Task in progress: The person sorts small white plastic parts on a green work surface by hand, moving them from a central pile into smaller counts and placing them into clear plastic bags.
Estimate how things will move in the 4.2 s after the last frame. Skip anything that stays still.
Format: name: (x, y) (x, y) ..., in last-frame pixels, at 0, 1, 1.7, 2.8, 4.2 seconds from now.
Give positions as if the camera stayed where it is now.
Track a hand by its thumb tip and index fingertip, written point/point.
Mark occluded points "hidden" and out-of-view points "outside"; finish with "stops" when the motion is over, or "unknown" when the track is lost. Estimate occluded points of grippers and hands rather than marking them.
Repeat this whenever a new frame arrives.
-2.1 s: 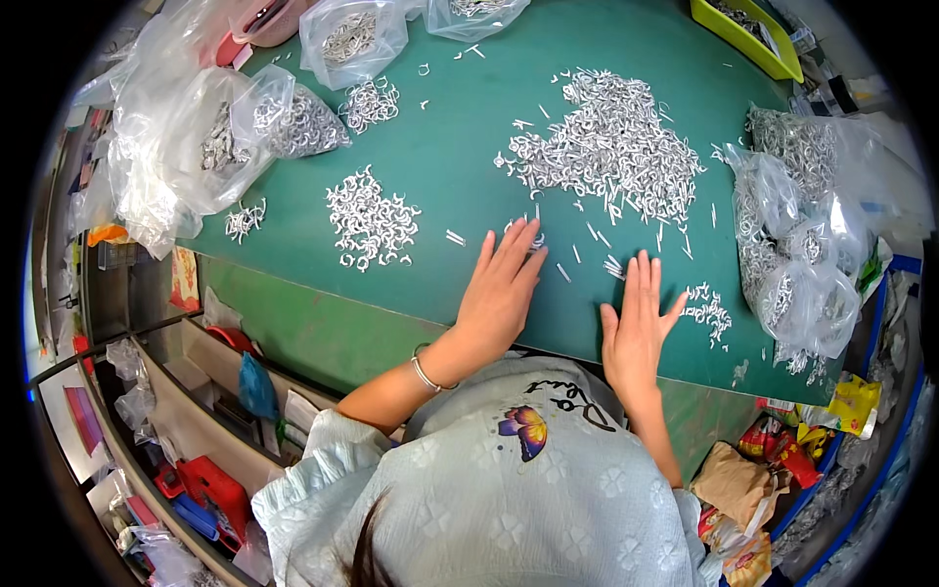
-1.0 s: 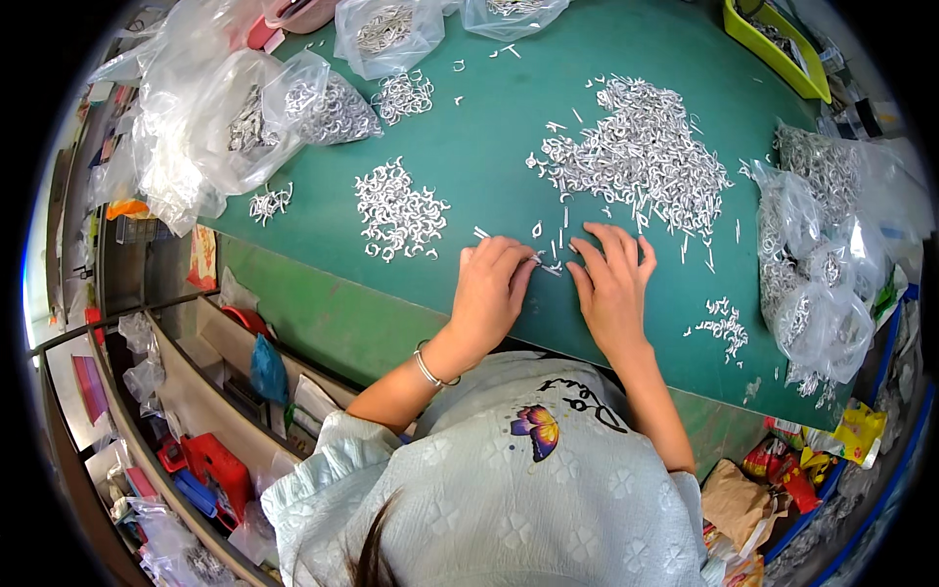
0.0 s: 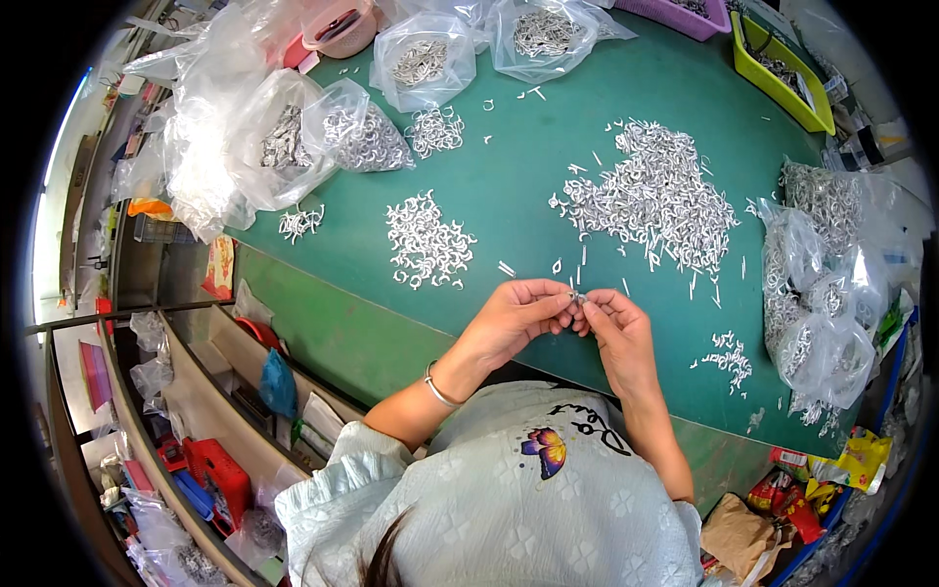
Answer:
left hand: (560, 298)/(575, 298) (575, 320)/(584, 313) (583, 305)/(595, 311) (573, 334)/(576, 318) (591, 312)/(613, 307)
right hand: (586, 306)/(578, 300) (584, 323)/(588, 317) (611, 306)/(599, 304) (684, 344)/(681, 333) (633, 347)/(629, 322)

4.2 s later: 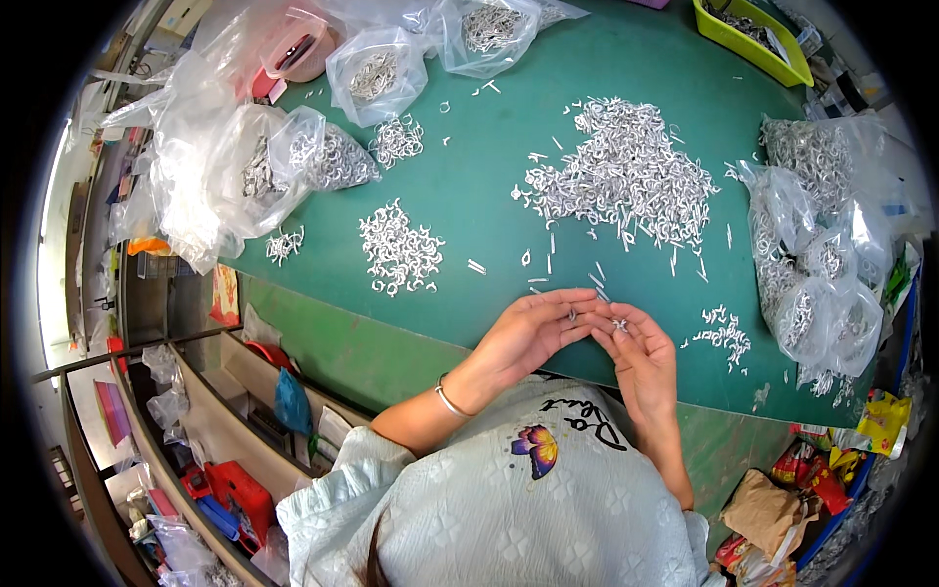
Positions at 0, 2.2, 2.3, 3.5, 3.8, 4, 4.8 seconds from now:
small batch of curved white plastic parts: (725, 336) hidden hidden (617, 392) (636, 401) (609, 422) hidden
left hand: (567, 301)/(592, 293) (637, 366)/(657, 391) (637, 366)/(660, 392) (601, 356)/(608, 374) (610, 364)/(608, 385) (586, 382)/(573, 406) (824, 280)/(820, 301)
right hand: (616, 332)/(608, 307) (634, 418)/(638, 388) (632, 419)/(637, 392) (608, 425)/(613, 418) (673, 414)/(671, 416) (749, 391)/(743, 388) (753, 358)/(753, 353)

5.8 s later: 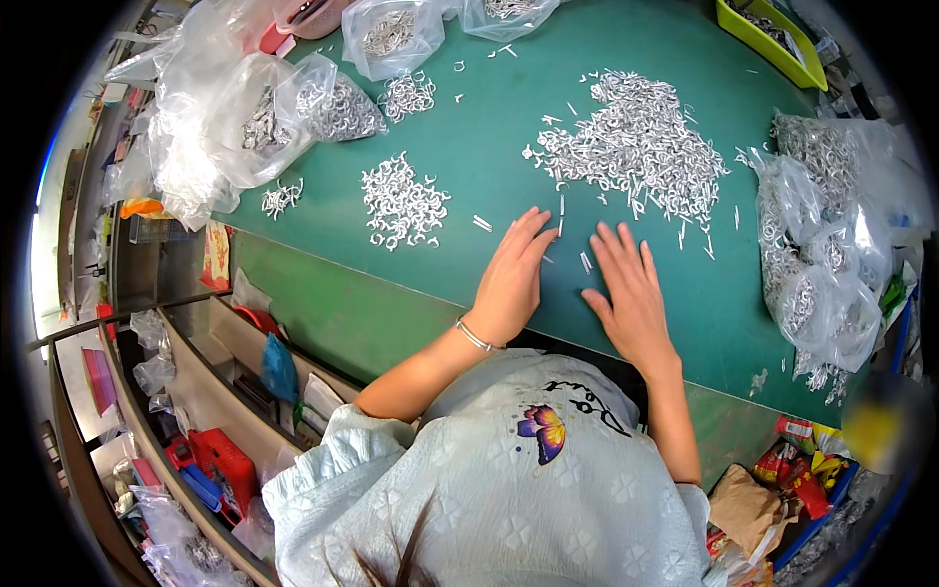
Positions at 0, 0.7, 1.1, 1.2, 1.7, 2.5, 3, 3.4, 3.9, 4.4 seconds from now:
bunch of straight white plastic pins: (587, 263) (574, 285) (579, 291) (582, 298) (614, 294) stops
left hand: (537, 255)/(551, 229) (502, 269)/(515, 234) (517, 302)/(535, 256) (527, 313)/(548, 267) (559, 333)/(594, 291) (578, 290)/(619, 258) (585, 291)/(627, 261) (614, 253)/(665, 230) (603, 236)/(649, 203) (595, 255)/(639, 224)
right hand: (592, 294)/(601, 245) (583, 308)/(574, 250) (595, 322)/(594, 261) (601, 334)/(601, 280) (664, 292)/(684, 242) (621, 335)/(631, 274) (631, 346)/(660, 277) (711, 256)/(733, 216) (651, 296)/(676, 240) (637, 333)/(665, 273)

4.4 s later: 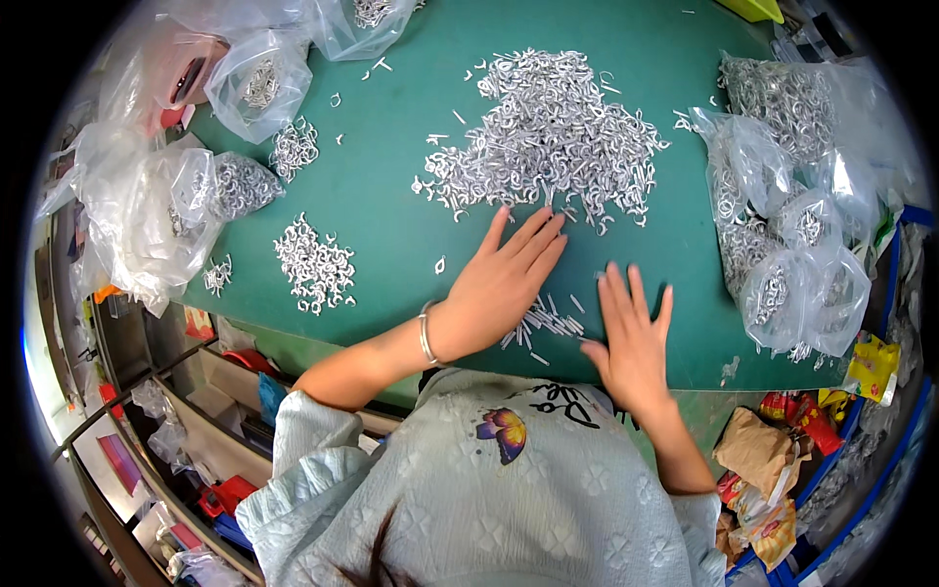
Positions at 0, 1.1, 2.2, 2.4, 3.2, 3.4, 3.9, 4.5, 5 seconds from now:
bunch of straight white plastic pins: (546, 320) (546, 320) (546, 320) (546, 320) (518, 332) (509, 340) (477, 382) (322, 150) hidden
left hand: (520, 274)/(564, 231) (510, 271)/(538, 243) (507, 261)/(531, 236) (509, 302)/(538, 278) (503, 350)/(543, 362) (512, 325)/(565, 346) (499, 350)/(493, 373) (305, 128)/(315, 119) (362, 126)/(357, 94)
right hand: (585, 341)/(605, 276) (605, 324)/(623, 260) (571, 347)/(574, 282) (576, 363)/(579, 294) (528, 359)/(511, 300) (526, 381)/(502, 335) (565, 387)/(553, 371) (599, 317)/(589, 302) (600, 280)/(604, 250)

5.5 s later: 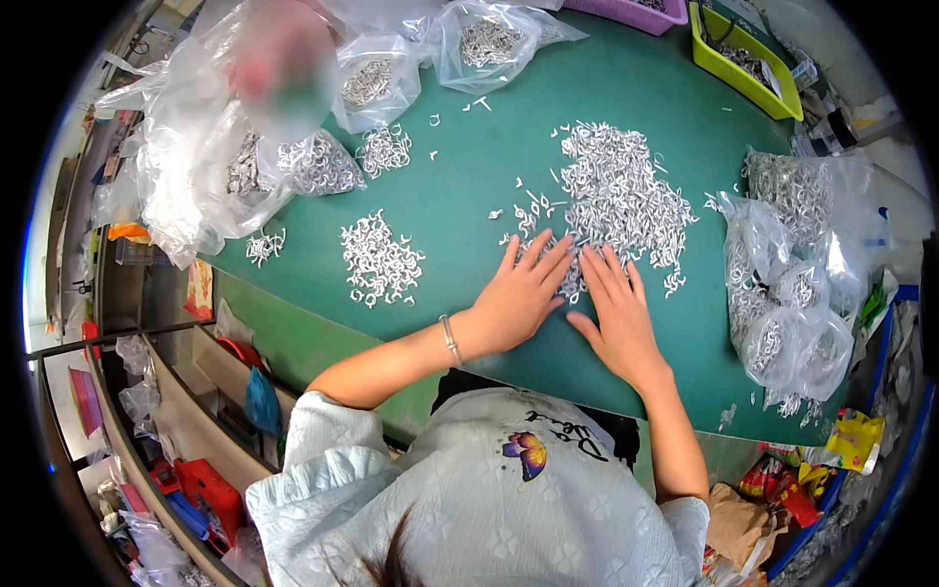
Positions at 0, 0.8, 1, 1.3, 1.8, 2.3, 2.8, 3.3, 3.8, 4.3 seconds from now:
handful of small silvery-white parts: hidden hidden hidden hidden (526, 273) (545, 312) (563, 351) (524, 280) (488, 216) (510, 209)
left hand: (555, 305)/(571, 255) (548, 357)/(559, 304) (569, 359)/(603, 317) (538, 278)/(554, 254) (524, 281)/(530, 269) (529, 278)/(536, 259) (569, 332)/(591, 345) (507, 253)/(510, 244) (506, 217)/(499, 208) (525, 216)/(528, 211)
right hand: (571, 314)/(585, 259) (575, 354)/(583, 305) (608, 337)/(612, 300) (593, 294)/(597, 279) (590, 280)/(590, 273) (594, 282)/(598, 267) (606, 336)/(607, 324) (605, 307)/(614, 267) (586, 258)/(594, 223) (592, 231)/(596, 202)

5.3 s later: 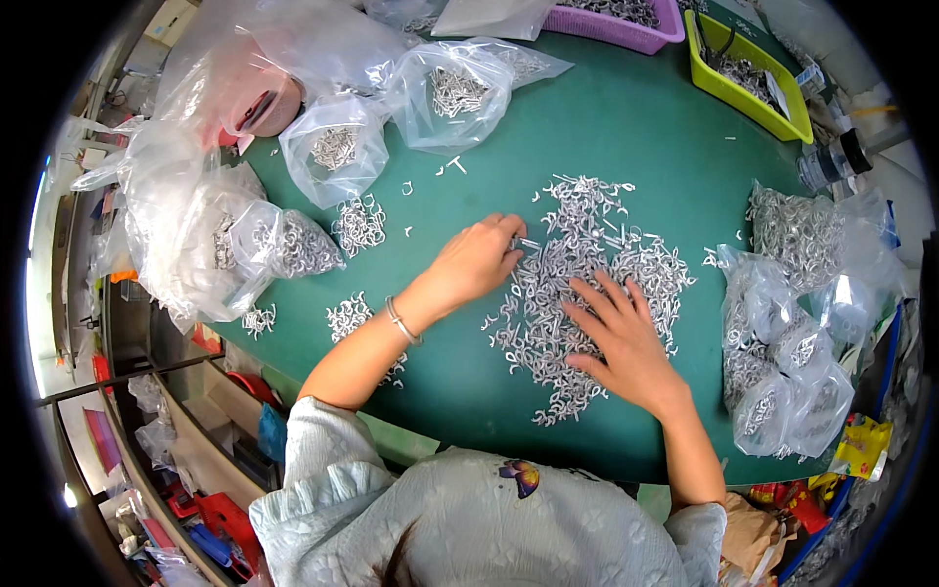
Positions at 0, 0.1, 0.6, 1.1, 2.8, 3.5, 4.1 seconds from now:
left hand: (522, 251)/(524, 232) (535, 249)/(539, 230) (556, 253)/(558, 237) (545, 243)/(544, 234) (576, 246)/(599, 255) (601, 231)/(600, 216) (599, 259)/(602, 248)
right hand: (569, 360)/(570, 309) (573, 373)/(571, 332) (615, 243)/(617, 232) (628, 244)/(640, 244) (598, 236)/(599, 227) (645, 250)/(653, 234) (615, 386)/(619, 344)

